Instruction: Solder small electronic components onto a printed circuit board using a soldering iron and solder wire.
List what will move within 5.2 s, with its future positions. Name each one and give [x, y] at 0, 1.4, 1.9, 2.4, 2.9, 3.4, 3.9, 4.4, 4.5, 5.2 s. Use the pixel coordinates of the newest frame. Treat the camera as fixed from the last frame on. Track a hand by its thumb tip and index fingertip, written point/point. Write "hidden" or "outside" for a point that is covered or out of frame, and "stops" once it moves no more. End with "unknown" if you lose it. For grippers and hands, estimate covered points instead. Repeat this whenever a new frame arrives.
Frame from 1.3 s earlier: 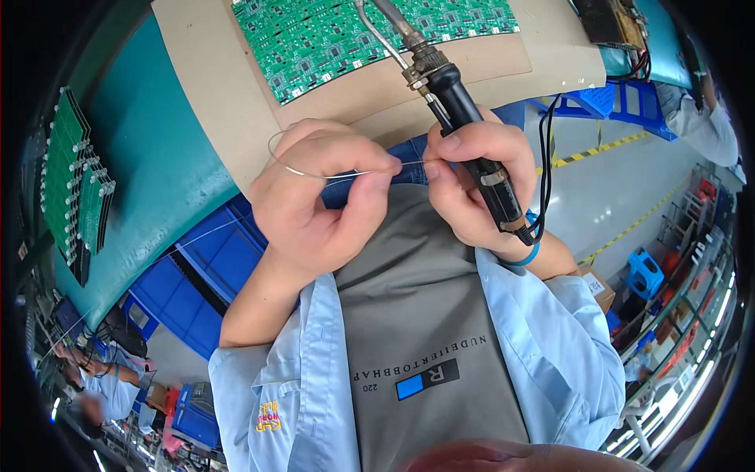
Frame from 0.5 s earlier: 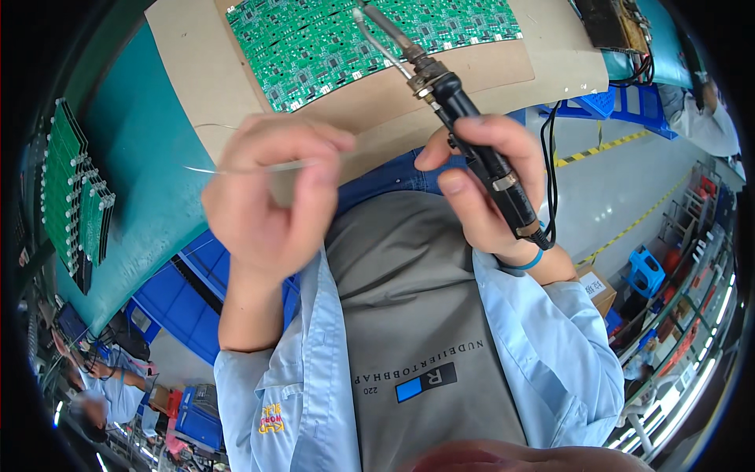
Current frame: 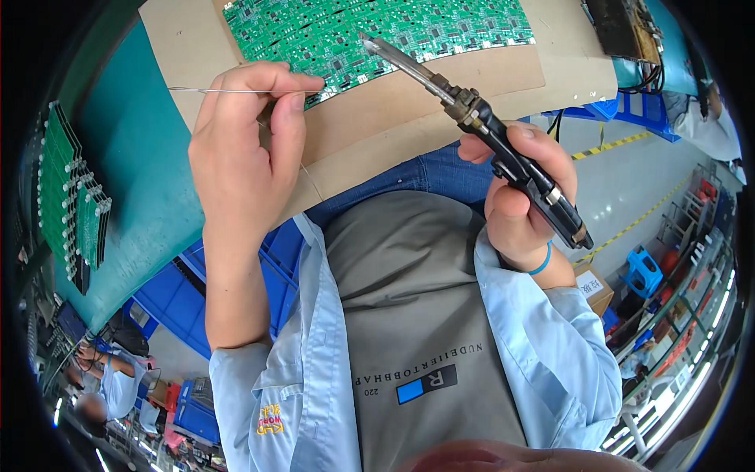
black soldering iron: [493, 139] [454, 175] [451, 171] [448, 170] [449, 171] [448, 174] [451, 175] [433, 176] [430, 178] [411, 182]
thin silver solder wire: [265, 92] [264, 82] [270, 79] [272, 81] [268, 81] [265, 80] [236, 95] [237, 94] [239, 91] [238, 84]
left hand: [281, 98]/[290, 89] [280, 90]/[289, 76] [280, 88]/[289, 76] [285, 87]/[295, 77] [278, 91]/[285, 78] [276, 89]/[281, 78] [270, 88]/[268, 78] [247, 101]/[251, 91] [252, 101]/[257, 90] [253, 110]/[273, 101]
right hand: [490, 210]/[513, 128] [434, 220]/[450, 169] [433, 217]/[448, 166] [430, 219]/[446, 163] [429, 220]/[448, 164] [432, 226]/[450, 172] [436, 235]/[460, 177] [419, 229]/[436, 170] [414, 231]/[431, 173] [396, 239]/[415, 173]

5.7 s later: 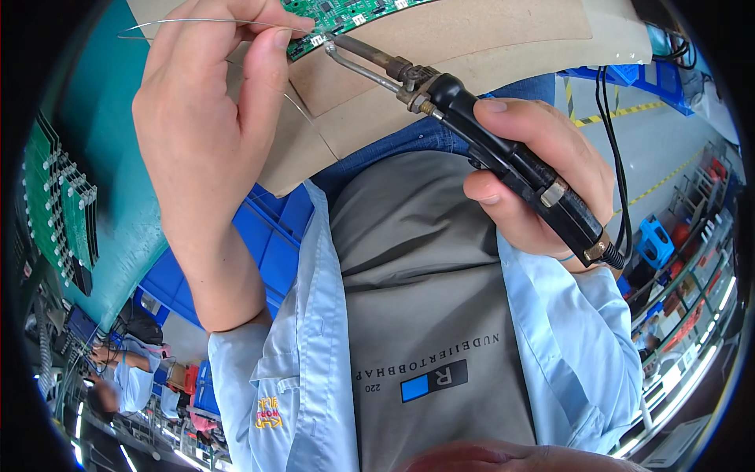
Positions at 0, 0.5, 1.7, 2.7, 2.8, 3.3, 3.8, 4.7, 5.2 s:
black soldering iron: [472, 125] [467, 124] [477, 132] [481, 128] [483, 128] [670, 84] hidden hidden hidden
thin silver solder wire: [243, 22] [252, 25] hidden hidden [250, 33] [224, 246] outside outside [476, 85]
right hand: [451, 195]/[476, 108] [448, 199]/[476, 108] [459, 213]/[483, 115] [458, 212]/[483, 113] [461, 215]/[484, 117] [620, 102]/[637, 60] unknown

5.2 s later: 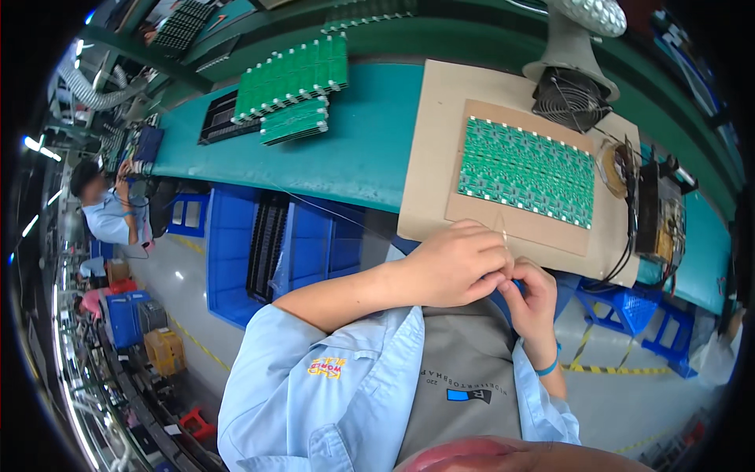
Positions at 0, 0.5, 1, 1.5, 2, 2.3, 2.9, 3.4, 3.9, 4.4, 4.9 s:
thin silver solder wire: [505, 245] [509, 288] [512, 291] [513, 289] [504, 280] [501, 282] [505, 286] [487, 281] hidden hidden hidden
green circuit board panel: [526, 172] [526, 172] [539, 175] [552, 187] [456, 117] [461, 129] [439, 119] [444, 132] [458, 142] [472, 154] [497, 178]
left hand: [489, 272]/[494, 267] [497, 209]/[518, 157] [491, 202]/[536, 148] [480, 214]/[542, 146] [328, 140]/[503, 108] [348, 112]/[497, 105] [359, 101]/[463, 88] [365, 106]/[464, 93] unknown
right hand: [496, 288]/[497, 283] [526, 307]/[526, 307] [534, 317]/[533, 318] [538, 306]/[537, 306] [525, 296]/[524, 296] [520, 295]/[519, 294] [522, 306]/[518, 299] [509, 289]/[510, 277] [506, 272]/[505, 258] [495, 293]/[493, 278] [487, 276]/[504, 252]

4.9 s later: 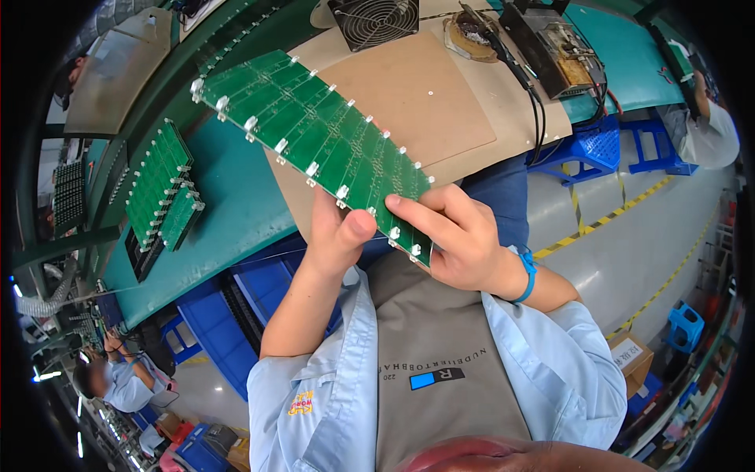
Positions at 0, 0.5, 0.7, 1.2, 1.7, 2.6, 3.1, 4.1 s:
thin silver solder wire: hidden hidden hidden hidden hidden [468, 260] [465, 260] [524, 220]
green circuit board panel: [328, 144] [309, 149] [309, 153] [309, 156] [301, 159] [361, 132] [347, 134] [375, 157]
left hand: [374, 217]/[353, 120] [364, 274]/[329, 115] [369, 278]/[333, 118] [377, 277]/[345, 123] [383, 288]/[352, 123] [305, 178]/[304, 133] [305, 188]/[296, 140] [304, 186]/[301, 148]
right hand: [401, 230]/[393, 200] [404, 243]/[390, 224] [409, 247]/[390, 229] [412, 246]/[393, 231] [413, 244]/[401, 225] [468, 194]/[444, 165] [460, 196]/[436, 173] [459, 194]/[434, 170]

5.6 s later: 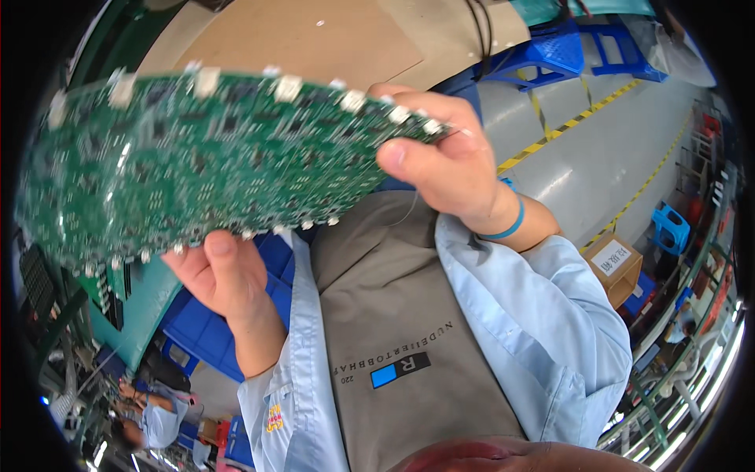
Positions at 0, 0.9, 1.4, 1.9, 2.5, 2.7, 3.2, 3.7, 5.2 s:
thin silver solder wire: [462, 132] [458, 113] [459, 111] [446, 100] [446, 112] [433, 111] [438, 114] [452, 121] [444, 157]
green circuit board panel: [218, 165] [250, 155] [253, 154] [266, 147] [218, 140] [159, 142] [94, 68] [108, 37] [127, 8]
left hand: [208, 239]/[155, 204] [200, 223]/[171, 178] [187, 213]/[175, 169] [184, 208]/[186, 185] [177, 208]/[164, 160] [132, 194]/[126, 163] [73, 82]/[78, 76] [92, 59]/[94, 55] [176, 164]/[184, 111]
right hand: [379, 154]/[366, 147] [359, 124]/[335, 94] [369, 82]/[333, 93] [385, 61]/[335, 96] [373, 92]/[335, 103] [352, 119]/[322, 120] [360, 132]/[336, 128] [365, 142]/[348, 138] [364, 183]/[348, 175]

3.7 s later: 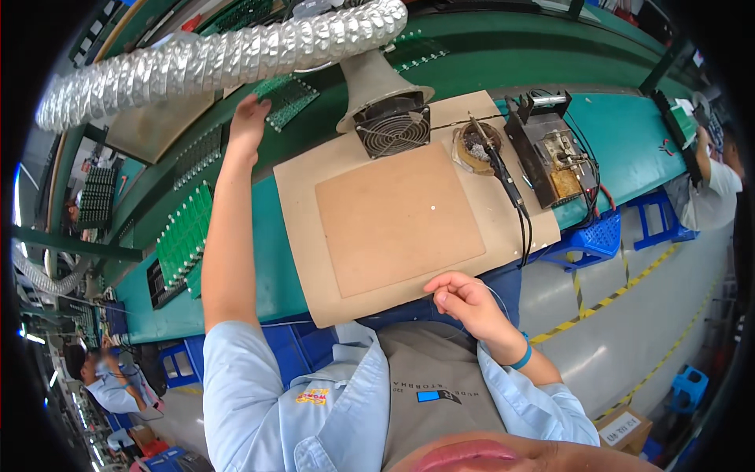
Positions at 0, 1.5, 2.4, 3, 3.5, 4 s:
thin silver solder wire: [498, 297] [486, 321] [490, 308] [491, 305] [491, 302] [482, 300]
green circuit board panel: [283, 98] [306, 86] stops
left hand: [266, 105]/[266, 101] [331, 257]/[355, 231] [383, 88]/[394, 72] [392, 84]/[395, 79] [394, 81]/[397, 77] [366, 99]/[375, 83]
right hand: [439, 297]/[429, 290] [428, 323]/[420, 315] [451, 322]/[444, 311] [446, 320]/[450, 319] [444, 317]/[449, 318] [441, 319]/[444, 319]

